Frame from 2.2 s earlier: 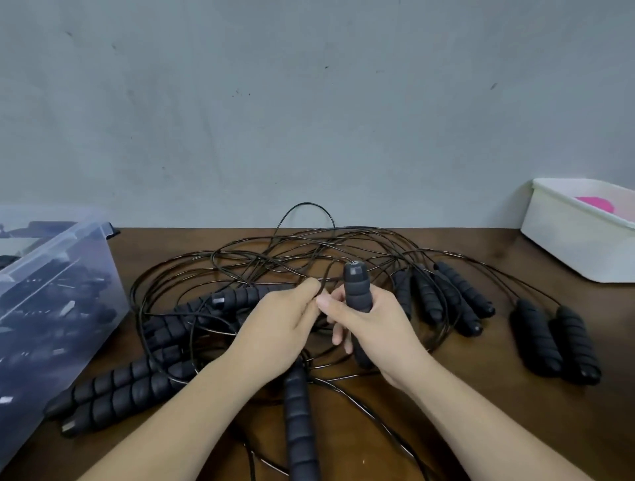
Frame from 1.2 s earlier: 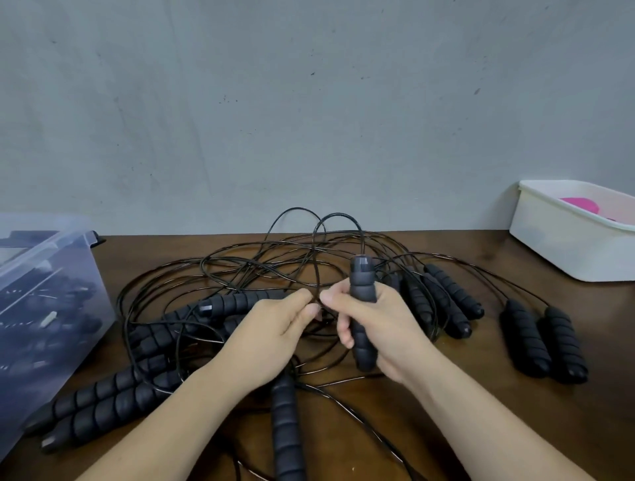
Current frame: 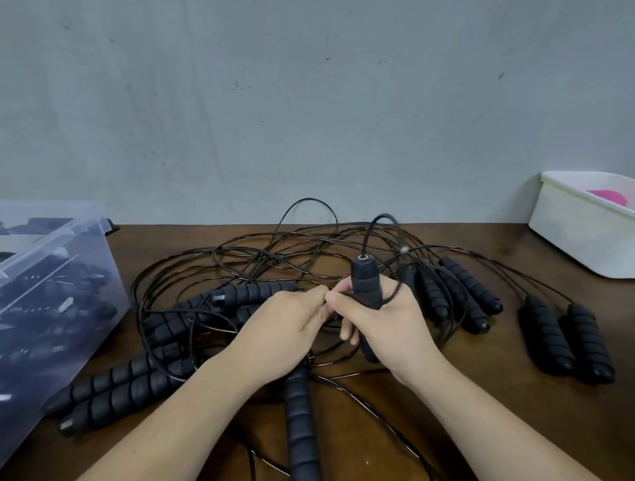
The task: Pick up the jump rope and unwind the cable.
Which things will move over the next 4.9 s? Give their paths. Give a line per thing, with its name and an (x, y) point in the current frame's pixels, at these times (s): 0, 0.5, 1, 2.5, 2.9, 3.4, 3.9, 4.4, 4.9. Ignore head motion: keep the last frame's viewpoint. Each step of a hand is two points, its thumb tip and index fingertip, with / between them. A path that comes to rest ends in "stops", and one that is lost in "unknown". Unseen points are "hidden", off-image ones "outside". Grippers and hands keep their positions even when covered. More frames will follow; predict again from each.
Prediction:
black jump rope with foam handles: (367, 290) (389, 279) (413, 282) (375, 288) (401, 278) (403, 285) (367, 291) (409, 287) (381, 287)
left hand: (331, 303)/(325, 316) (323, 290)/(326, 307) (327, 291)/(328, 310) (324, 309)/(331, 314) (317, 277)/(332, 265) (334, 300)/(340, 306) (333, 312)/(342, 317) (320, 285)/(326, 293) (326, 302)/(329, 304)
right hand: (336, 295)/(337, 296) (350, 281)/(352, 278) (381, 259)/(390, 262) (334, 301)/(337, 302) (363, 274)/(361, 265) (370, 266)/(375, 268) (336, 293)/(342, 300) (374, 259)/(380, 267) (343, 288)/(348, 294)

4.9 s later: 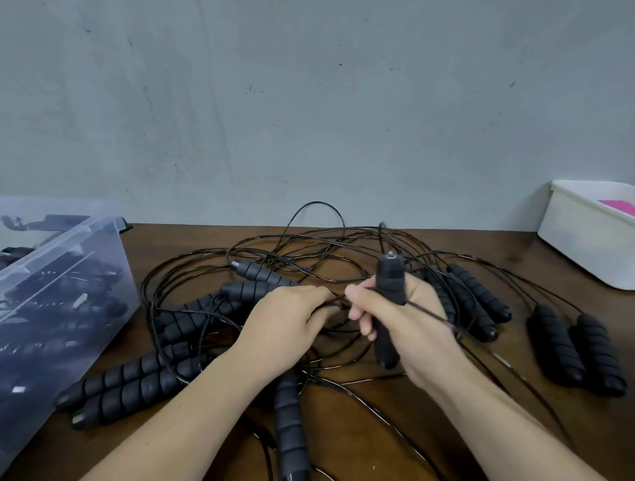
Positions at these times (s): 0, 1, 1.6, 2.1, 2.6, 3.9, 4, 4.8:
black jump rope with foam handles: (390, 293) (419, 293) (374, 299) (398, 302) (426, 293) (374, 300) stops
left hand: (335, 305)/(337, 307) (323, 295)/(322, 305) (336, 311)/(337, 318) (326, 287)/(334, 289) (349, 315)/(343, 326) (340, 313)/(338, 327) (341, 314)/(339, 327) (337, 309)/(330, 321)
right hand: (353, 292)/(358, 298) (389, 263)/(398, 270) (342, 303)/(349, 307) (366, 280)/(368, 279) (404, 253)/(407, 266) (340, 302)/(347, 307) stops

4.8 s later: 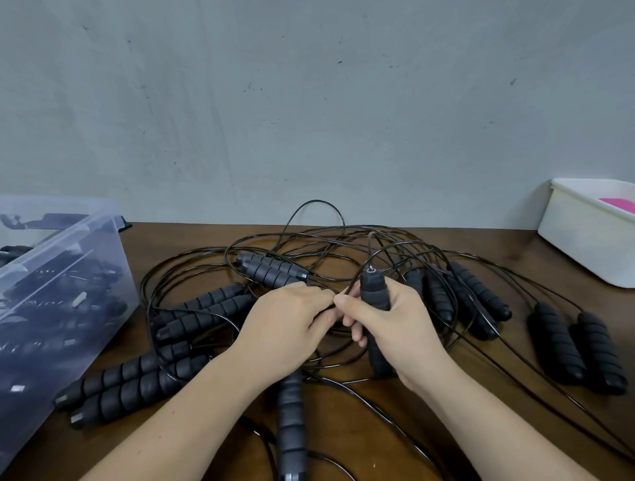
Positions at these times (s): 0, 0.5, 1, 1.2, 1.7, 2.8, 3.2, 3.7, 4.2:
black jump rope with foam handles: (375, 298) (397, 294) (372, 299) (376, 299) (405, 298) (378, 296) (405, 303) (382, 296) (409, 301)
left hand: (337, 307)/(331, 319) (331, 292)/(326, 298) (324, 301)/(328, 309) (331, 303)/(335, 305) (320, 288)/(322, 285) (321, 301)/(339, 299) (324, 295)/(327, 288) (324, 300)/(340, 295) (331, 296)/(327, 298)
right hand: (342, 297)/(348, 303) (360, 283)/(362, 284) (339, 297)/(347, 304) (343, 296)/(349, 304) (372, 272)/(375, 274) (340, 299)/(346, 300) (373, 275)/(381, 284) (344, 297)/(350, 289) (379, 269)/(385, 275)

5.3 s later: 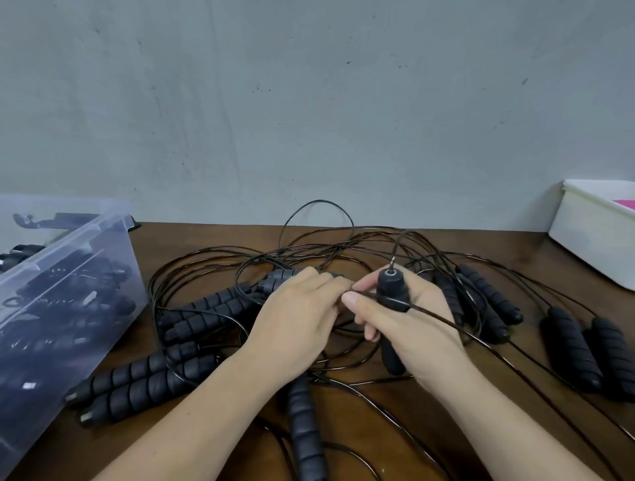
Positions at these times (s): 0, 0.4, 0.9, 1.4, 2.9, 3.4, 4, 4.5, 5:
black jump rope with foam handles: (393, 300) (420, 306) (387, 303) (422, 303) (419, 306) (420, 304) (403, 305) (393, 304) (432, 300)
left hand: (332, 297)/(349, 294) (349, 307)/(351, 301) (333, 307)/(349, 301) (353, 305)/(356, 299) (346, 303)/(344, 296) (366, 315)/(349, 318) (364, 317)/(346, 311) (346, 302)/(341, 310) (333, 285)/(323, 287)
right hand: (352, 300)/(362, 296) (391, 272)/(401, 278) (346, 301)/(355, 300) (396, 267)/(400, 275) (396, 269)/(399, 276) (399, 266)/(402, 271) (369, 284)/(370, 287) (358, 291)/(357, 291) (416, 256)/(413, 265)

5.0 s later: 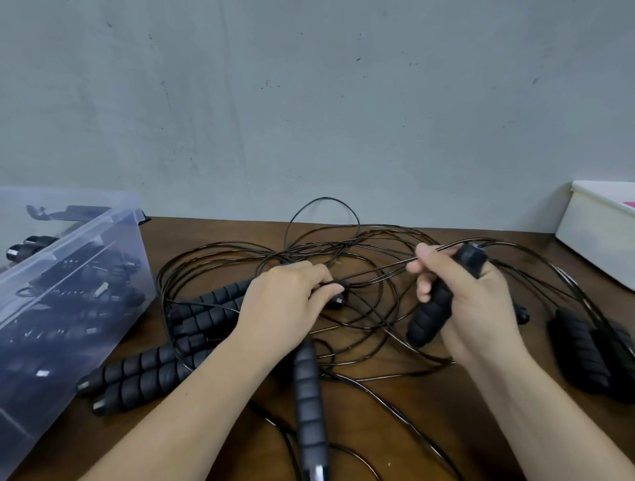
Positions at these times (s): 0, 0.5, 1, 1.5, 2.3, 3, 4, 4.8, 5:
black jump rope with foam handles: (440, 298) (400, 301) (428, 297) (432, 300) (438, 298) (443, 298) (439, 297) (450, 302) (443, 319)
left hand: (341, 281)/(331, 283) (356, 294)/(342, 304) (354, 294)/(353, 290) (357, 322)/(342, 284) (332, 287)/(327, 270) (290, 259)/(270, 219) (305, 249)/(328, 228) (343, 283)/(341, 278) (347, 272)/(349, 281)
right hand: (425, 253)/(422, 263) (363, 288)/(362, 293) (403, 263)/(400, 269) (414, 260)/(413, 267) (427, 255)/(426, 259) (434, 255)/(436, 260) (425, 254)/(426, 262) (447, 237)/(453, 264) (455, 282)/(440, 283)

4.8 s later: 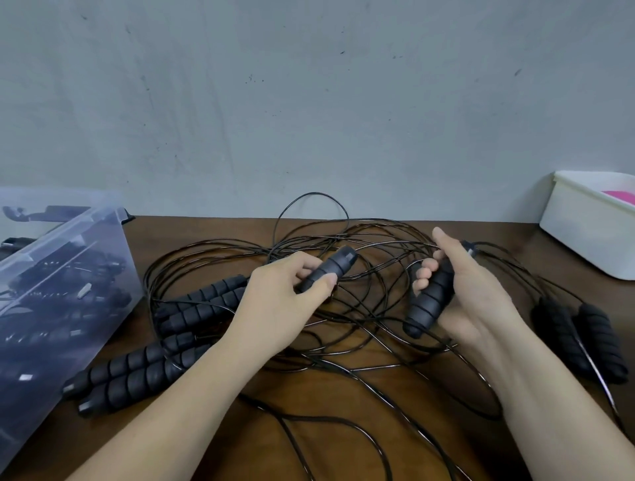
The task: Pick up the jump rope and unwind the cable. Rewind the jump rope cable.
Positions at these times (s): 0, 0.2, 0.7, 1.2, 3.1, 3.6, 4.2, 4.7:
black jump rope with foam handles: (435, 293) (427, 309) outside outside (460, 463) outside outside outside
left hand: (330, 277)/(328, 272) (332, 266)/(335, 275) (380, 429)/(390, 455) outside outside outside outside outside
right hand: (431, 229)/(437, 255) (438, 272)/(424, 273) (433, 435)/(409, 420) outside outside/(451, 440) unknown

